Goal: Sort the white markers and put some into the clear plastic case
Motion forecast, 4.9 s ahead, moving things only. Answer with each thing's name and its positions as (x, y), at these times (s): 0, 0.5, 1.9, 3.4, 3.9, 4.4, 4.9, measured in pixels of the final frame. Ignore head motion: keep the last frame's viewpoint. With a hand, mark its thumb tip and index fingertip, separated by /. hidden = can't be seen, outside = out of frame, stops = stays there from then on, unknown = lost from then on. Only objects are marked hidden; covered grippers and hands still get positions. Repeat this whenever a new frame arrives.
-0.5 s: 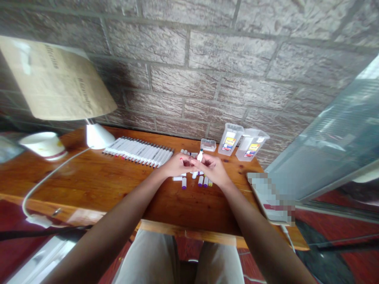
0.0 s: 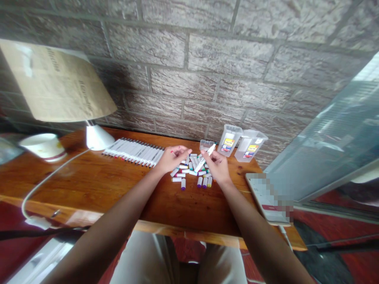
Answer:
white marker with green tip: (205, 158) (193, 146) (180, 140) (179, 141) (180, 142) (185, 146) (191, 153)
white marker cap with green end: hidden hidden hidden (199, 168) (197, 163) (211, 151) (214, 149)
left hand: (192, 152)/(191, 155) (193, 150)/(192, 151) (181, 145)/(183, 139) (181, 142)/(181, 143) (182, 143)/(183, 144) (189, 147)/(186, 150) (195, 154)/(192, 157)
right hand: (203, 150)/(208, 162) (193, 160)/(193, 154) (182, 178)/(182, 178) (188, 170)/(190, 169) (191, 166)/(190, 164) (209, 149)/(208, 147) (212, 148)/(213, 145)

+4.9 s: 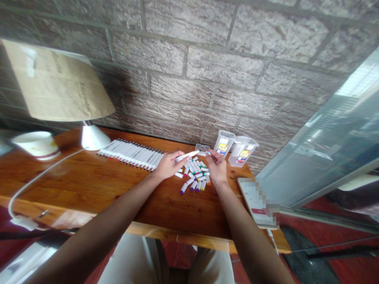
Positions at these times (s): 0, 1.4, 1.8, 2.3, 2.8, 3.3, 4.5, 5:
white marker with green tip: (186, 156) (186, 157) (185, 155) (187, 157) (189, 156) (188, 157) (196, 155) (198, 158)
white marker cap with green end: (208, 154) (205, 152) (203, 152) (201, 153) (200, 155) (198, 156) (212, 148) (214, 152)
right hand: (206, 152)/(207, 150) (209, 149)/(208, 147) (208, 150)/(207, 148) (204, 151)/(205, 149) (202, 151)/(204, 151) (200, 152)/(200, 155) (206, 151)/(203, 156) (230, 147)/(202, 154)

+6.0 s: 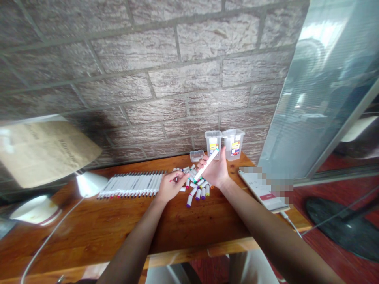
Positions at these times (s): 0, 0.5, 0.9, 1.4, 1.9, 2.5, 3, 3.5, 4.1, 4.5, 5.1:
white marker with green tip: (205, 166) (212, 170) (211, 167) (201, 168) (195, 169) (190, 168) (190, 168) (190, 166) (191, 166) (184, 164) (177, 164)
left hand: (189, 175)/(185, 182) (186, 173)/(183, 183) (188, 176)/(187, 180) (194, 181)/(192, 182) (191, 177)/(192, 179) (187, 173)/(188, 171) (186, 173)/(185, 167) (186, 173)/(185, 168) (184, 171)/(185, 168) (179, 166)/(168, 157) (178, 164)/(180, 160)
right hand: (225, 145)/(211, 160) (224, 150)/(220, 164) (225, 147)/(218, 162) (212, 145)/(207, 160) (195, 158)/(197, 164) (191, 169)/(192, 160) (188, 172)/(188, 165) (188, 171)/(188, 166) (188, 171)/(188, 166) (196, 160)/(197, 161) (182, 178)/(181, 175)

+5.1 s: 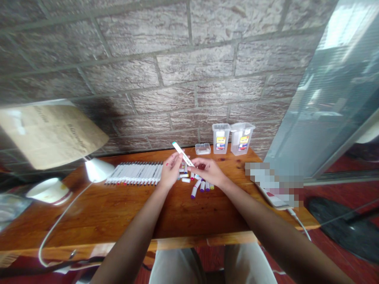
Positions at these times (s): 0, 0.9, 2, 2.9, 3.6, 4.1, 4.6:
white marker with green tip: (183, 155) (190, 158) (202, 152) (230, 135) (228, 135) (218, 126) hidden
left hand: (184, 155)/(186, 152) (189, 161)/(190, 154) (195, 166)/(197, 161) (188, 162)/(191, 162) stops
right hand: (188, 169)/(187, 167) (187, 171)/(188, 170) (196, 156)/(196, 158) (227, 136)/(230, 128) (224, 137)/(228, 130) (216, 121)/(217, 123) (218, 127)/(219, 132)

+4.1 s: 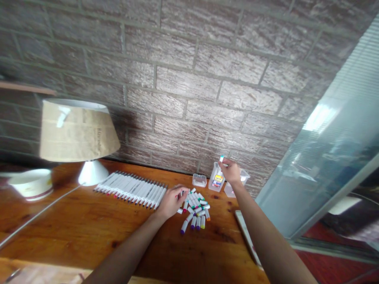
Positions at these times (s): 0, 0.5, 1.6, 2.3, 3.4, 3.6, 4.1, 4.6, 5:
white marker with red tip: hidden hidden hidden (156, 196) (173, 189) (183, 193) (189, 192) stops
left hand: (188, 192)/(191, 193) (187, 192)/(191, 193) (178, 187)/(181, 186) (165, 186)/(163, 185) (178, 181)/(175, 181) (185, 187)/(184, 185) (189, 190)/(186, 187) (193, 196)/(189, 193) (193, 196)/(188, 196)
right hand: (220, 161)/(220, 162) (220, 166)/(219, 170) (214, 184)/(210, 188) (213, 183)/(205, 189) (210, 183)/(205, 190) (195, 193)/(193, 199) (188, 202)/(185, 205) stops

